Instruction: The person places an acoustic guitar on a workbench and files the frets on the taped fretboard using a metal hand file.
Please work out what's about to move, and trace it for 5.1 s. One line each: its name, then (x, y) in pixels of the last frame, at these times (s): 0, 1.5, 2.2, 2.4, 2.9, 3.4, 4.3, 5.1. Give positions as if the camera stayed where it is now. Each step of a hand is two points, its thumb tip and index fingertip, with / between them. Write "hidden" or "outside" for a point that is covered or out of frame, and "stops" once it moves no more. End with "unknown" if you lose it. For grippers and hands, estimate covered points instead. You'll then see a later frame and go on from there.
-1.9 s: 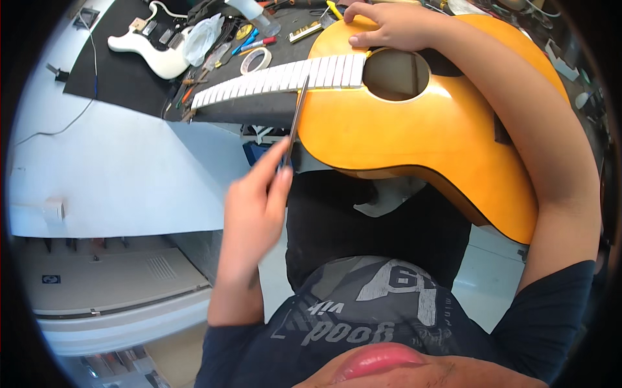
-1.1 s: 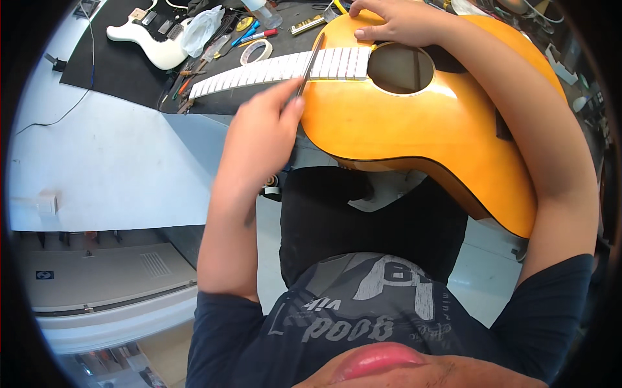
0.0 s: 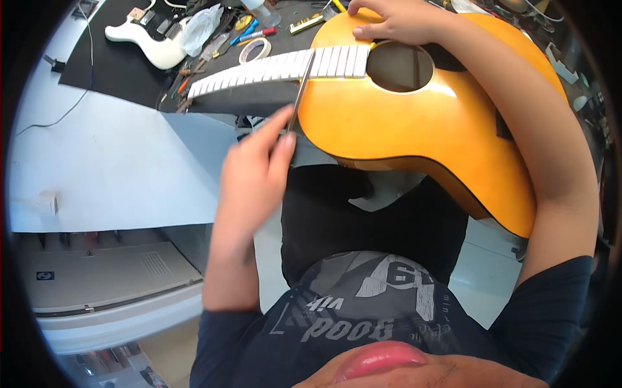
metal hand file: (300, 94) (305, 66) (297, 111) (282, 101) (302, 80) (306, 68) (306, 68) (280, 112)
left hand: (288, 135)/(287, 110) (294, 91)/(294, 74) (282, 166)/(279, 134) (273, 157)/(272, 124) (295, 102)/(294, 83) (297, 88)/(295, 67) (300, 92)/(298, 71) (275, 174)/(275, 139)
right hand: (356, 40)/(362, 16) (354, 35)/(357, 10) (360, 37)/(362, 13) (358, 36)/(361, 13) (363, 26)/(359, 9) (364, 27)/(358, 9) (364, 26)/(360, 8) (371, 29)/(363, 8)

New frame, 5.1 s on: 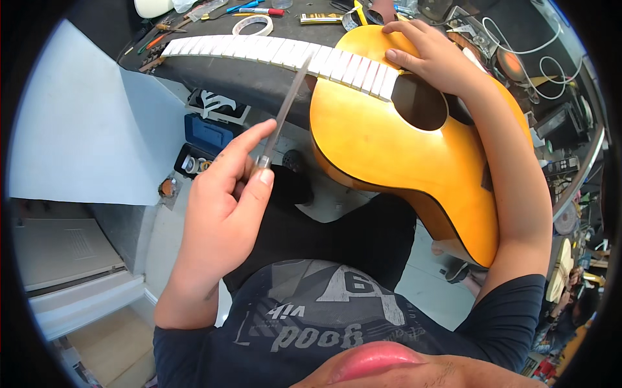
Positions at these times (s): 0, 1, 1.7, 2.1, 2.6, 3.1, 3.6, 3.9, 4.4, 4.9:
metal hand file: (287, 103) (308, 104) (319, 107) (325, 98) (314, 112) (314, 109) (321, 97) (322, 100) (315, 109) (318, 98)
left hand: (263, 173)/(269, 132) (284, 183)/(290, 146) (289, 188)/(296, 150) (300, 172)/(306, 140) (285, 183)/(297, 146) (281, 193)/(292, 155) (289, 172)/(302, 132) (291, 178)/(302, 139) (282, 188)/(296, 148) (285, 180)/(296, 142)
right hand: (390, 52)/(388, 29) (369, 80)/(371, 34) (350, 58)/(372, 36) (349, 59)/(373, 35) (347, 58)/(371, 36) (344, 60)/(370, 37) (346, 59)/(374, 37) (347, 62)/(373, 36) (343, 64)/(371, 38) (359, 50)/(368, 51)

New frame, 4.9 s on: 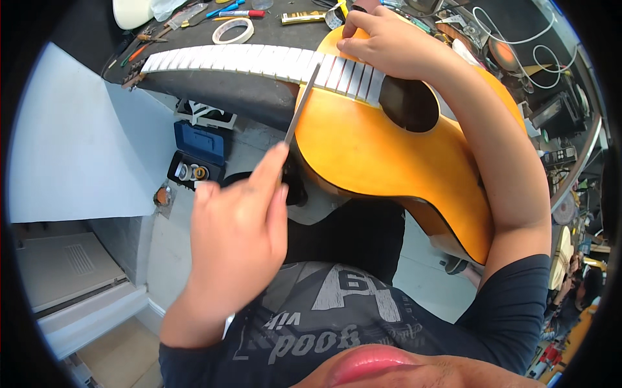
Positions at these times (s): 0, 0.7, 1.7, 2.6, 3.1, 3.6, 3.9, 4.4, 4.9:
metal hand file: (301, 106) (317, 73) (300, 106) (282, 119) (307, 95) (304, 69) (289, 111) (304, 79) (305, 70)
yellow acoustic guitar: (397, 141) (398, 139) (389, 139) (382, 138) (386, 140) (375, 133) (372, 137) (376, 134) (377, 133)
left hand: (271, 194)/(281, 154) (297, 122)/(303, 89) (278, 184)/(281, 150) (257, 212)/(258, 173) (281, 160)/(285, 122) (277, 114)/(278, 86) (259, 188)/(261, 147) (270, 132)/(276, 99) (279, 115)/(281, 87)
right hand: (344, 49)/(354, 48) (356, 56)/(354, 59) (346, 51)/(345, 54) (339, 55)/(335, 49) (389, 112)/(379, 67) (375, 81)/(381, 52) (374, 80)/(379, 52) stops

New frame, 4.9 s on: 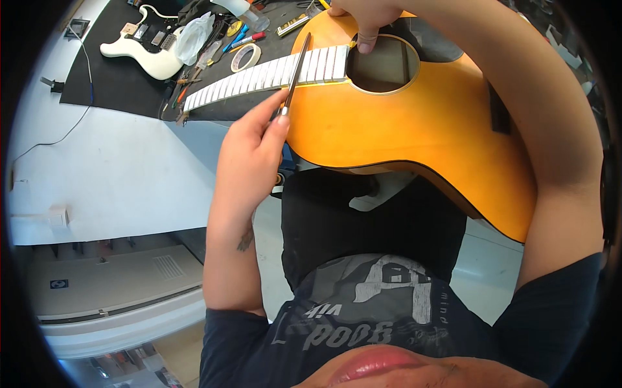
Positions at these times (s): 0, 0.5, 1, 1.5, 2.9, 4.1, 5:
metal hand file: (295, 75) (298, 96) (287, 126) (294, 99) (290, 76) (306, 77) (300, 108)
left hand: (283, 121)/(284, 96) (287, 157)/(288, 130) (271, 186)/(272, 157) (281, 157)/(283, 127) (282, 130)/(279, 104) (295, 121)/(297, 93) (292, 165)/(291, 128)
right hand: (368, 53)/(367, 27) (375, 57)/(368, 26) (367, 54)/(360, 21) (375, 59)/(371, 26) (372, 55)/(368, 21) (379, 50)/(354, 10) (383, 48)/(345, 8)

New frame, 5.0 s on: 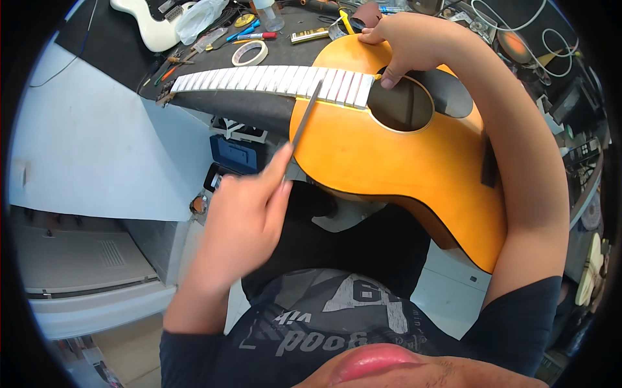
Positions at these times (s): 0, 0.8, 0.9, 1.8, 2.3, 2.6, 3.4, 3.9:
metal hand file: (304, 120) (302, 124) (299, 127) (299, 126) (305, 108) (300, 128) (316, 86) (293, 75)
left hand: (284, 178)/(289, 139) (281, 177)/(290, 139) (274, 195)/(283, 157) (278, 195)/(283, 158) (283, 173)/(287, 138) (279, 187)/(289, 149) (300, 132)/(306, 99) (282, 112)/(280, 83)

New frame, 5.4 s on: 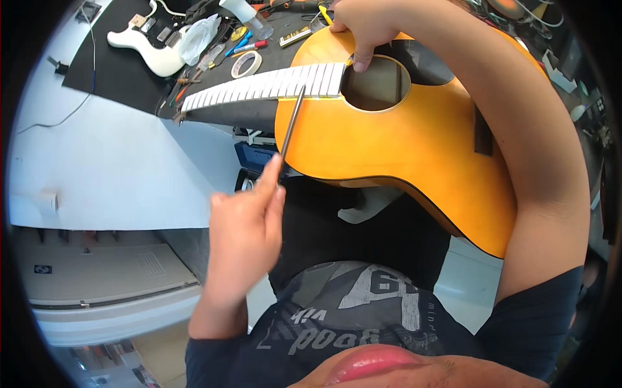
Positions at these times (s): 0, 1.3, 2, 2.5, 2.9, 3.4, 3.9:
metal hand file: (291, 128) (294, 108) (294, 119) (293, 125) (286, 129) (286, 125) (292, 116)
left hand: (278, 177)/(280, 149) (285, 160)/(282, 130) (286, 170)/(285, 140) (282, 188)/(278, 158) (277, 192)/(275, 161) (270, 189)/(267, 158) (274, 169)/(281, 143)
right hand: (366, 71)/(357, 37) (367, 71)/(361, 39) (366, 70)/(357, 35) (366, 67)/(355, 33) (364, 68)/(345, 30) (374, 62)/(338, 21) (369, 66)/(341, 20)

